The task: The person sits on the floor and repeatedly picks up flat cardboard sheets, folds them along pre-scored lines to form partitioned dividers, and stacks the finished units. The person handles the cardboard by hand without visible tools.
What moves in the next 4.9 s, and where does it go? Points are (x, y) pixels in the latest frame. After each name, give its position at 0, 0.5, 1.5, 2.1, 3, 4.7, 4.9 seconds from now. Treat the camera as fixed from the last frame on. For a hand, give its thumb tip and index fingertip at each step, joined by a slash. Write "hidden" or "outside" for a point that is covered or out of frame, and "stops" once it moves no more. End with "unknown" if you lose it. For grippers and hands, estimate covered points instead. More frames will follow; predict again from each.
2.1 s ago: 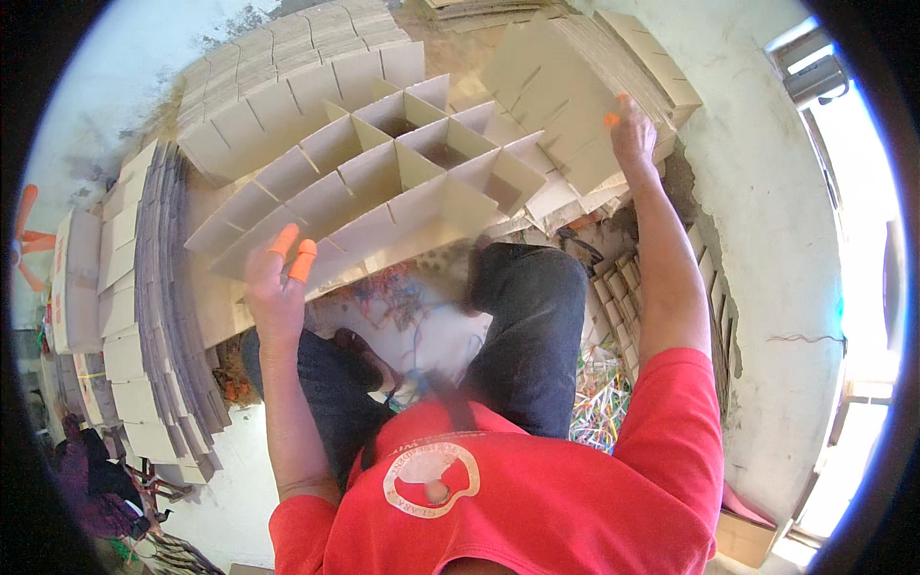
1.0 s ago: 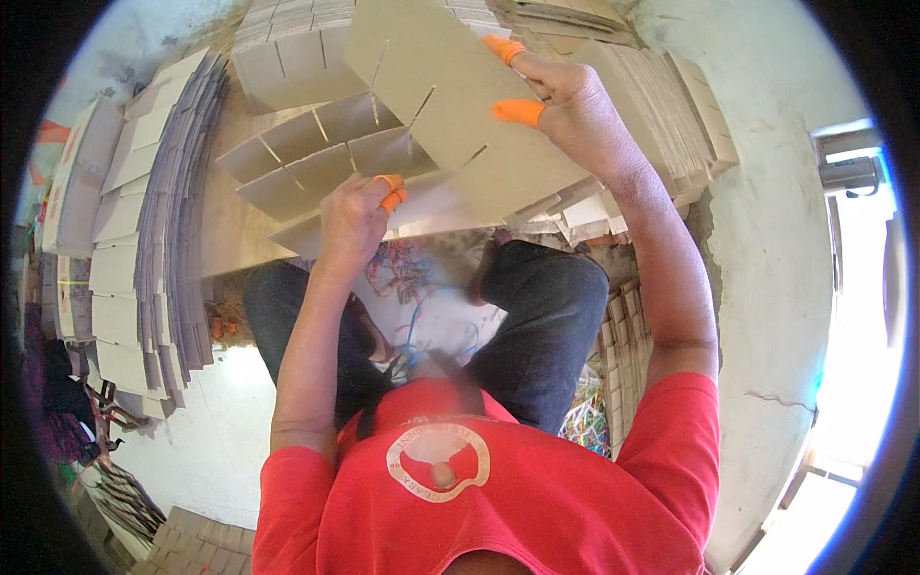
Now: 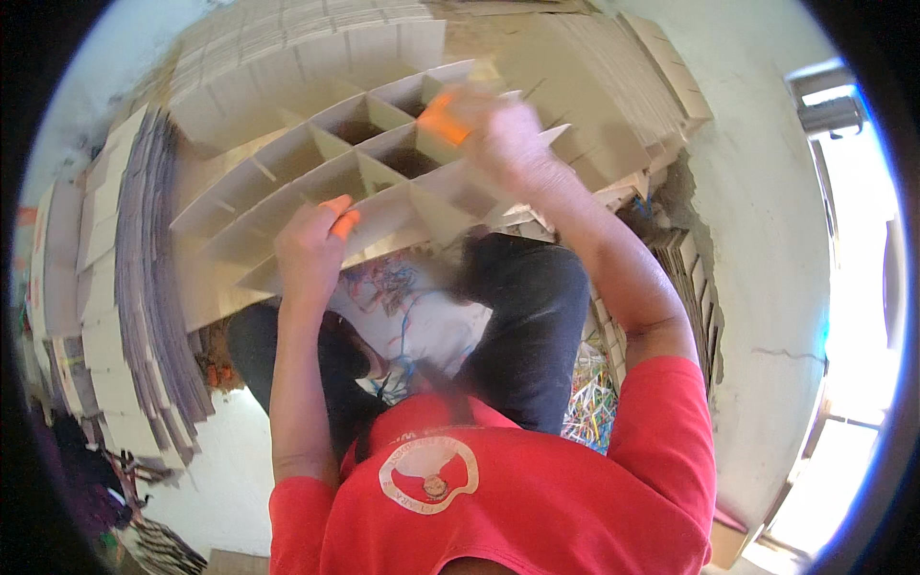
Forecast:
cardboard divider grid: (374, 172) (390, 165) (287, 207) (360, 170) (387, 163) (375, 155) (367, 161)
short slotted cardboard sheet: (575, 93) (576, 89) (336, 147) (299, 176) (324, 204) hidden hidden
short slotted cardboard sheet: hidden hidden hidden (549, 102) (570, 93) (176, 276) (192, 269)
left hand: (356, 216)/(346, 200) (341, 233)/(324, 205) (336, 236)/(333, 227) (336, 232)/(332, 226) (328, 248)/(306, 212) (287, 268)/(279, 256) (287, 272)/(280, 259)
right hand: (458, 133)/(447, 111) (630, 101)/(648, 93) (377, 123)/(345, 60) (343, 197)/(310, 141) (607, 116)/(617, 93) (327, 227)/(287, 178) (330, 242)/(277, 201)

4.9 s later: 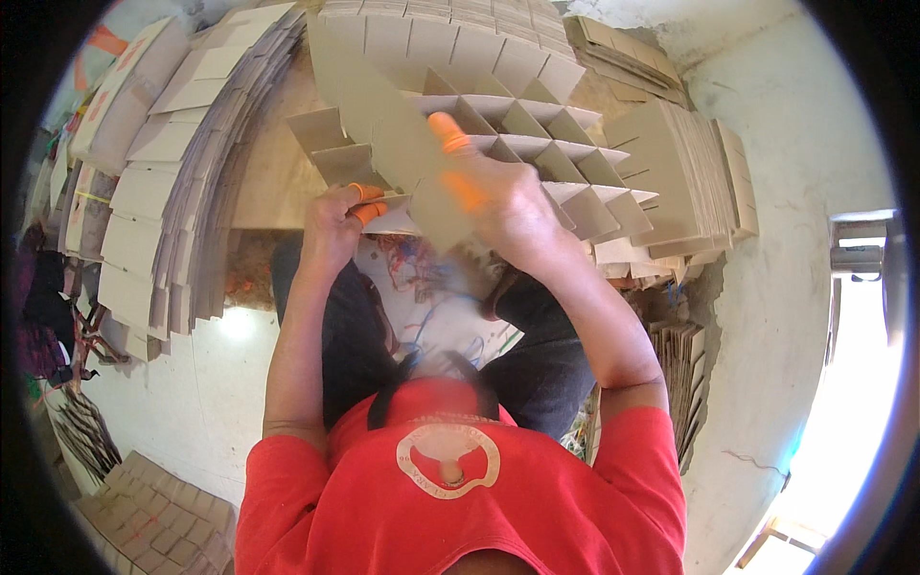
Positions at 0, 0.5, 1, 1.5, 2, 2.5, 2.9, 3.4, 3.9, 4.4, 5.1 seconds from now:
cardboard divider grid: (489, 151) (488, 165) (489, 187) (300, 39) (187, 99) stops
short slotted cardboard sheet: (650, 172) (650, 172) (650, 172) (650, 172) (656, 182) (662, 92) (628, 88) (582, 73) (581, 76) (587, 75) (585, 83)
long slotted cardboard strip: hidden hidden hidden (444, 60) (444, 60) (459, 60) (455, 59) (474, 108) (510, 141) (496, 153) (494, 186)
long slotted cardboard strip: hidden hidden hidden hidden hidden hidden hidden (468, 43) (443, 55) (443, 63) (494, 133)
left hand: (375, 211)/(375, 197) (382, 202)/(381, 147) (389, 150)/(414, 112) (191, 188)/(186, 164) (239, 162)/(211, 138) (507, 69)/(507, 37) (508, 52)/(516, 46) (534, 112)/(543, 108) (504, 57)/(508, 33) (513, 57)/(517, 53) (520, 63)/(521, 38)
right hand: (455, 197)/(437, 139) (452, 155)/(475, 115) (463, 182)/(469, 161) (646, 177)/(660, 154) (688, 210)/(699, 199) (668, 154)/(689, 148) (633, 126)/(664, 112) (593, 137)/(610, 107) (584, 162)/(608, 120) (592, 168)/(617, 118) (582, 193)/(600, 147)

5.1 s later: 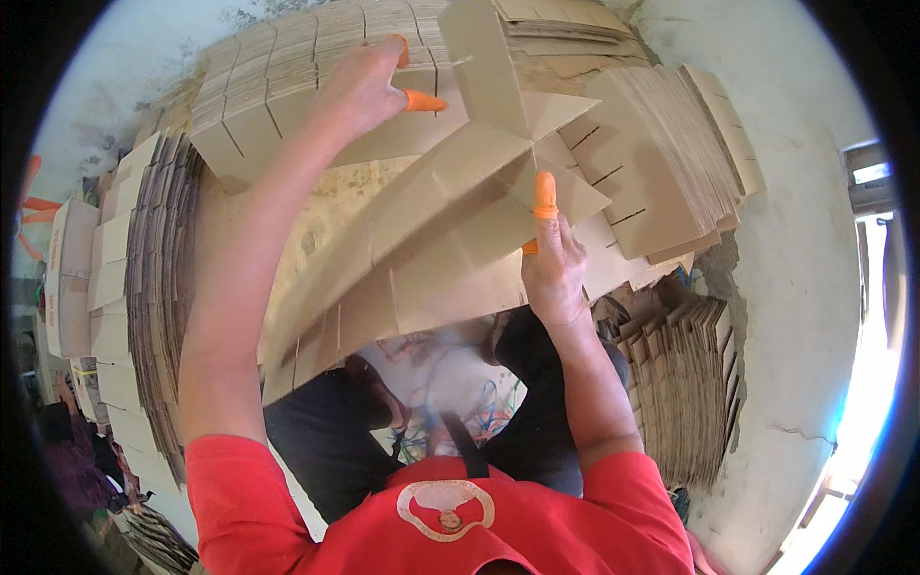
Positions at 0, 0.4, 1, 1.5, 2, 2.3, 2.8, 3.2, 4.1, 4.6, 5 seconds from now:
short slotted cardboard sheet: (496, 101) (488, 103) (502, 135) (507, 189) (529, 225) (529, 225) (529, 225) hidden hidden hidden hidden
long slotted cardboard strip: (424, 280) (437, 273) (433, 296) (439, 307) (435, 303) (445, 302) (452, 301) (450, 309) (441, 313) (418, 329) (418, 329)
long slotted cardboard strip: (402, 216) (416, 213) (410, 248) (393, 245) (376, 251) stops
long slotted cardboard strip: (309, 122) (317, 122) (326, 138) (389, 175) (333, 218) stops
cardboard divider grid: hidden hidden hidden (428, 251) (418, 264) (418, 261) (411, 259) (397, 272) (376, 284) (345, 302) (342, 302)
short slotted cardboard sheet: hidden hidden hidden (644, 180) (644, 180) (640, 175) (676, 171) (629, 174) (677, 227) (439, 290) (411, 287)
left hand: (410, 103)/(399, 69) (386, 76)/(391, 63) (399, 102)/(408, 95) (415, 217)/(406, 163) (366, 339)/(364, 317) (378, 334)/(377, 311) (389, 327)/(384, 305) (399, 320)/(392, 297) (409, 333)/(393, 300) (383, 338)/(386, 321) (375, 340)/(387, 326)
right hand: (538, 240)/(541, 182) (545, 245)/(542, 189) (545, 273)/(546, 213) (532, 275)/(524, 233) (678, 207)/(688, 189) (678, 206)/(683, 192) (701, 189)/(712, 174) (710, 207)/(705, 177) (744, 219)/(749, 183) (563, 298)/(567, 223) (522, 299)/(500, 256)

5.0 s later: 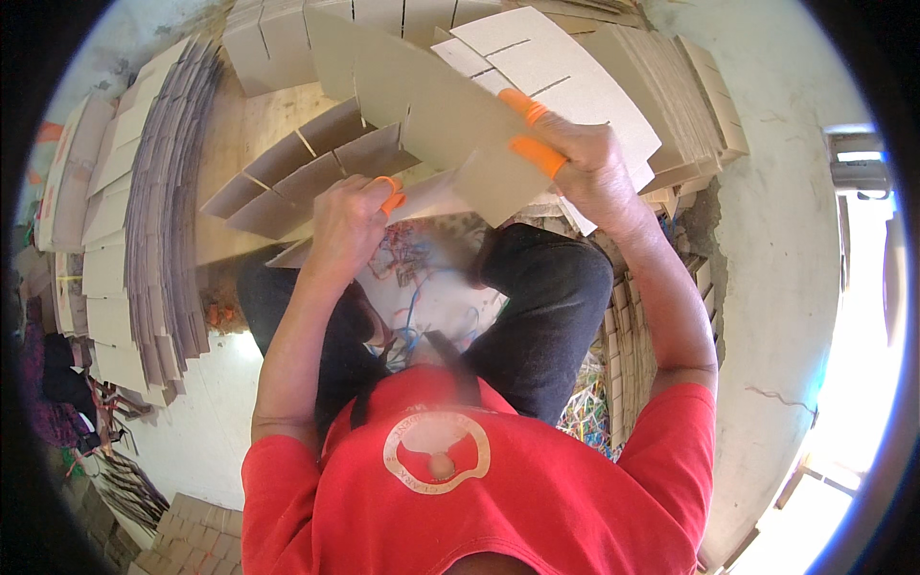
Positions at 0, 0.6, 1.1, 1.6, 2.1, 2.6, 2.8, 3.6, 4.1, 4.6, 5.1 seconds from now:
cardboard divider grid: (352, 165) (385, 147) (387, 147) (356, 170) (309, 180) (308, 184) (362, 157) (381, 149) (381, 146) (390, 148) (401, 150)
short slotted cardboard sheet: (431, 115) (420, 147) (417, 150) (417, 150) hidden hidden hidden hidden hidden hidden hidden
short slotted cardboard sheet: (561, 86) (561, 86) (555, 91) (523, 98) (372, 124) (350, 150) (339, 150) (368, 176) (368, 176) hidden hidden
short slotted cardboard sheet: hidden hidden hidden hidden hidden (526, 106) (526, 106) (556, 115) (593, 90) (412, 86) (531, 78)
short slotted cardboard sheet: hidden hidden hidden hidden hidden hidden hidden hidden (504, 56) (288, 186) (274, 199)
left hand: (378, 205)/(391, 191) (398, 191)/(383, 169) (390, 227)/(367, 179) (352, 239)/(335, 209) (343, 228)/(352, 212) (346, 227)/(352, 217) (348, 221)/(355, 211) (356, 212)/(350, 197) (369, 207)/(350, 174) (246, 230)/(252, 214) (306, 213)/(278, 176)
right hand: (521, 147)/(505, 105) (487, 196)/(461, 170) (614, 101)/(622, 90) (620, 66)/(624, 24) (458, 89)/(436, 33) (407, 119)/(376, 70) (393, 165)/(366, 135) (599, 102)/(612, 80) (655, 45)/(636, 36) (527, 12)/(518, 7) (574, 29)/(573, 5)

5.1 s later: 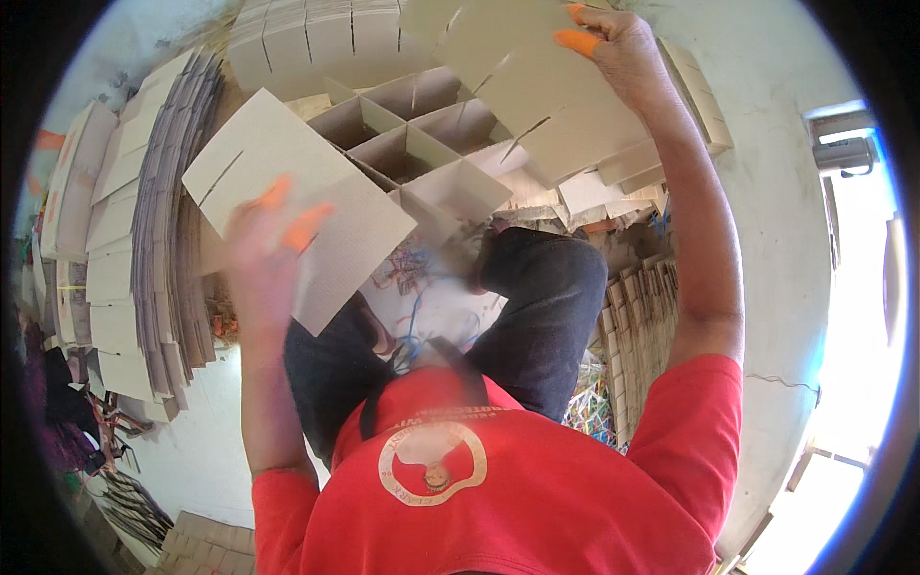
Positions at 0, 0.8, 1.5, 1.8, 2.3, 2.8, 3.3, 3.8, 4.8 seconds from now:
cardboard divider grid: (410, 151) (411, 136) (436, 127) (420, 141) (423, 141) (296, 205) (398, 150) (374, 164) (360, 135)
short slotted cardboard sheet: (532, 79) (491, 91) (489, 119) hidden hidden hidden hidden hidden hidden
short slotted cardboard sheet: (302, 201) (302, 201) (302, 201) (302, 201) (283, 195) (270, 196) (267, 189) (289, 209) hidden
left hand: (319, 211)/(292, 175) (440, 157)/(445, 148) (444, 154)/(446, 147) (349, 161)/(318, 134) (264, 243)/(231, 230) (327, 247)/(318, 232) (323, 239)/(321, 229) (329, 239)/(326, 227) (322, 145)/(338, 128)
right hand: (565, 37)/(563, 15) (494, 76)/(490, 55) (532, 142)/(516, 127) (492, 140)/(496, 89) (394, 195)/(403, 159) (446, 176)/(431, 125) (421, 180)/(402, 130) (400, 226)/(380, 211) (433, 140)/(410, 113)

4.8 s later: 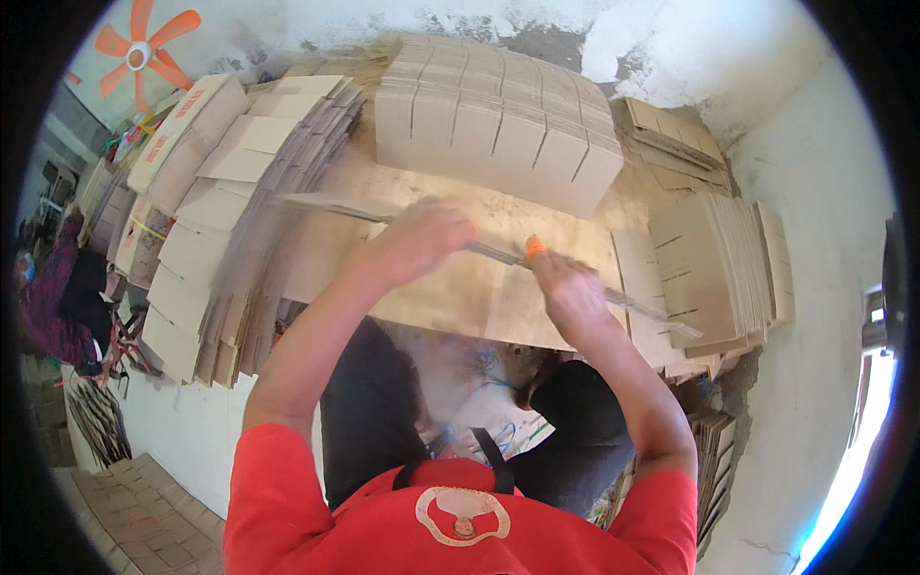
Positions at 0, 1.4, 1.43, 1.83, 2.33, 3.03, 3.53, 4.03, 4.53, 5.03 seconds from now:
cardboard divider grid: (482, 247) (261, 157) stops
short slotted cardboard sheet: (690, 270) (758, 230) (765, 234) (695, 208) (643, 186) (628, 188) (630, 182) (632, 177) (623, 182) (623, 190)
long slotted cardboard strip: (496, 151) (496, 151) (493, 147) (493, 146) (506, 188) (538, 240) (538, 254) (544, 254) (531, 268) (535, 274)
long slotted cardboard strip: hidden hidden hidden hidden (544, 145) (544, 145) (499, 147) (495, 145) (506, 158) (547, 168)
left hand: (444, 242)/(462, 230) (536, 157)/(535, 121) (541, 155)/(542, 120) (546, 137)/(555, 127) (570, 193)/(581, 191) (596, 256)/(605, 250) (543, 145)/(554, 127) (547, 134)/(559, 124) (557, 162)/(567, 160) (581, 185)/(592, 184)
right hand: (543, 274)/(532, 243) (762, 295)/(763, 298) (762, 294)/(763, 297) (696, 255)/(718, 248) (650, 245)/(680, 217) (626, 264)/(640, 229) (629, 266)/(651, 241) (633, 268)/(659, 236) (630, 278)/(653, 240) (627, 291)/(648, 248)

